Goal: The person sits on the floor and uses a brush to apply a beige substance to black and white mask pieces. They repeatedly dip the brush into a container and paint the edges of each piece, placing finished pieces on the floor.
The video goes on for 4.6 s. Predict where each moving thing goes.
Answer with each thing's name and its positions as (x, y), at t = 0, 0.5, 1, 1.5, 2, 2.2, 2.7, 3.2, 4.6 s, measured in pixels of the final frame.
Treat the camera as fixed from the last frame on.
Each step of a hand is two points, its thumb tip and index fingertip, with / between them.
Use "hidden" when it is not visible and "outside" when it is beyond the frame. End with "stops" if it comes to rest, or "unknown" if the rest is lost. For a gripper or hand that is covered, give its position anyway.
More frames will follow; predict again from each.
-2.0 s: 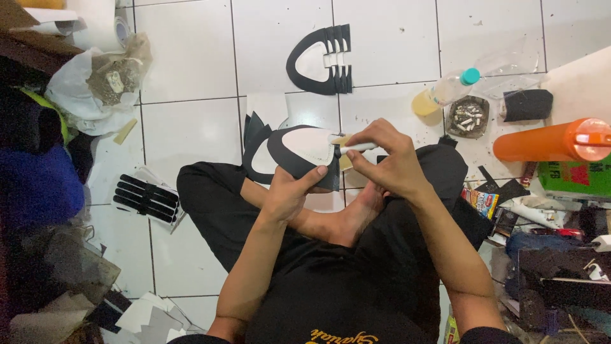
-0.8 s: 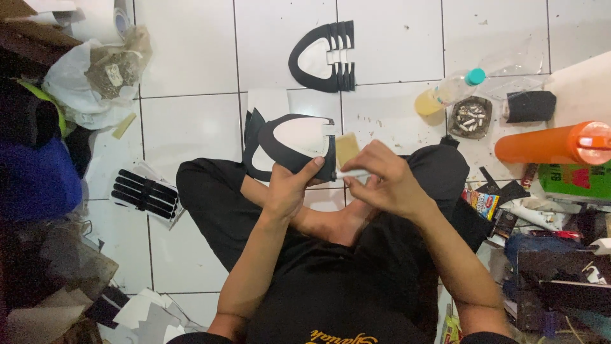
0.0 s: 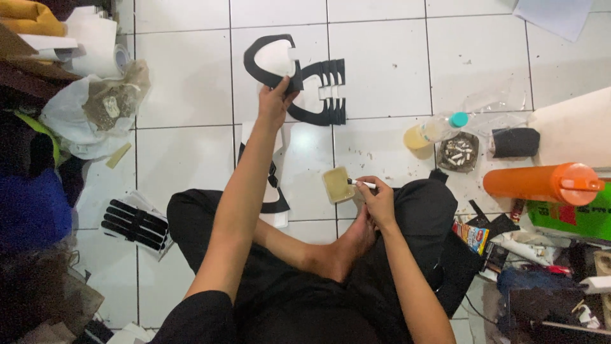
small white-handled brush: (363, 183) (361, 183) (359, 183) (341, 178) (334, 177) (336, 176) (351, 189) (348, 190) (360, 190)
black and white mask piece: (273, 61) (301, 91) (297, 99) stops
black and white mask piece: (272, 195) (272, 195) (272, 195) (272, 195) (262, 195) (246, 193) (253, 213) (268, 218) (307, 248)
left hand: (290, 79)/(283, 76) (309, 108)/(300, 112) (305, 122)/(303, 126) (271, 172)/(254, 155) (272, 171)/(261, 164) (262, 173)/(253, 170) (252, 174)/(251, 171) (267, 175)/(271, 171) (324, 201)/(329, 204)
right hand: (357, 185)/(358, 183) (356, 183)/(356, 181) (354, 183)/(354, 181) (338, 179)/(339, 173) (334, 180)/(335, 175) (337, 180)/(337, 175) (344, 192)/(352, 192) (341, 193)/(351, 200) (349, 194)/(352, 192)

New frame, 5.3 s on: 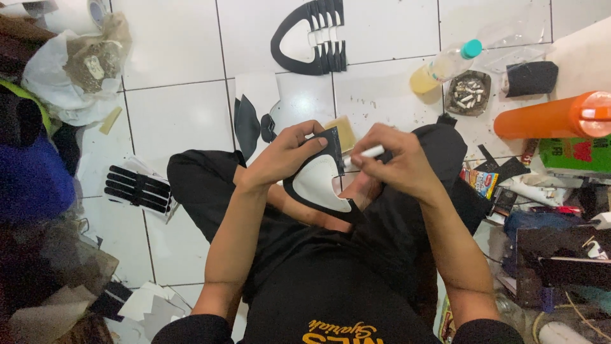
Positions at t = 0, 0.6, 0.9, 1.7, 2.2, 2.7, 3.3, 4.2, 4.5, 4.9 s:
small white-handled brush: (367, 154) (364, 163) (367, 136) (367, 176) (352, 212) (346, 150) (336, 133) (353, 155) (369, 140) (373, 138)
black and white mask piece: (318, 181) (315, 186) (317, 196) (317, 186) (306, 156) (281, 140) (261, 130) (268, 129) (274, 126) (297, 135)
left hand: (326, 139)/(329, 146) (326, 144)/(329, 150) (334, 159)/(342, 161) (326, 147)/(329, 152) (298, 112)/(306, 113) (293, 139)/(290, 130) (277, 141)/(270, 127) (286, 140)/(276, 120) (292, 141)/(277, 116) (317, 157)/(299, 124)
right hand: (351, 159)/(350, 152) (352, 166)/(351, 159) (357, 139)/(359, 134) (352, 182)/(353, 176) (342, 217)/(340, 215) (328, 162)/(328, 155) (336, 135)/(337, 130) (347, 154)/(356, 155) (363, 140)/(366, 140) (367, 141)/(371, 129)

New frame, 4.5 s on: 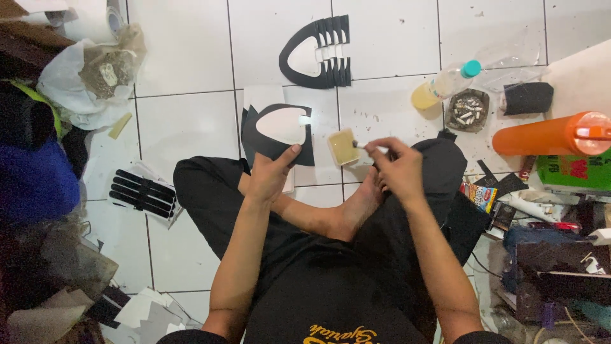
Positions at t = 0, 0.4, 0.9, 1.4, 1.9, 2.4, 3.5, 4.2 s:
small white-handled brush: (372, 147) (378, 143) (370, 143) (370, 139) (366, 149) (371, 147) (379, 132) (370, 140)
black and white mask piece: (281, 131) (303, 140) (308, 145) (311, 144) (309, 139) (311, 144) (314, 147) (267, 88)
left hand: (298, 146)/(284, 121) (322, 161)/(306, 129) (330, 166)/(318, 137) (332, 165)/(320, 138) (326, 160)/(317, 137) (332, 157)/(326, 145) (335, 166)/(332, 152) (283, 84)/(275, 82)
right hand: (367, 147)/(369, 147) (371, 146)/(375, 135) (361, 137)/(364, 138) (356, 136)/(362, 136) (350, 154)/(355, 151) (354, 150)/(358, 149) (364, 130)/(369, 130) (366, 134)/(367, 137)

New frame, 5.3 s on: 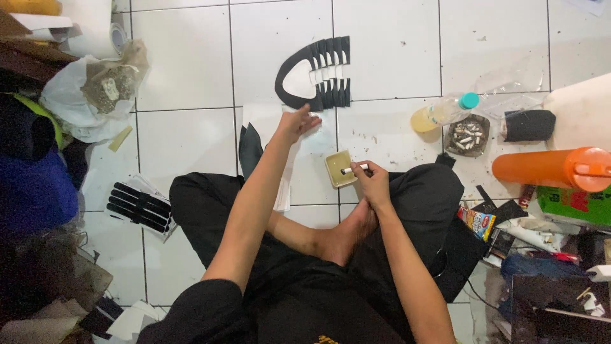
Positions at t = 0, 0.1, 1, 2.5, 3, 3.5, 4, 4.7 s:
small white-handled brush: (356, 169) (355, 167) (358, 163) (347, 180) (349, 178) (351, 177) (381, 176) (353, 177)
stack of white and black cutouts: (254, 149) (254, 149) (243, 162) (249, 161) (227, 186) stops
white sheet piece: hidden hidden hidden (304, 162) (259, 136) (289, 180) (302, 213) (292, 208)
left hand: (309, 107)/(309, 115) (302, 123)/(299, 125) (260, 159)/(253, 133) (299, 176)/(301, 151) (264, 129)/(257, 131) (283, 171)/(286, 165) (311, 195)/(320, 185) (296, 187)/(303, 181)
right hand: (351, 165)/(353, 168) (352, 164)/(353, 166) (354, 160)/(356, 160) (343, 183)/(346, 177) (347, 182)/(351, 177) (347, 178)/(349, 174) (370, 176)/(372, 170) (346, 180)/(353, 176)

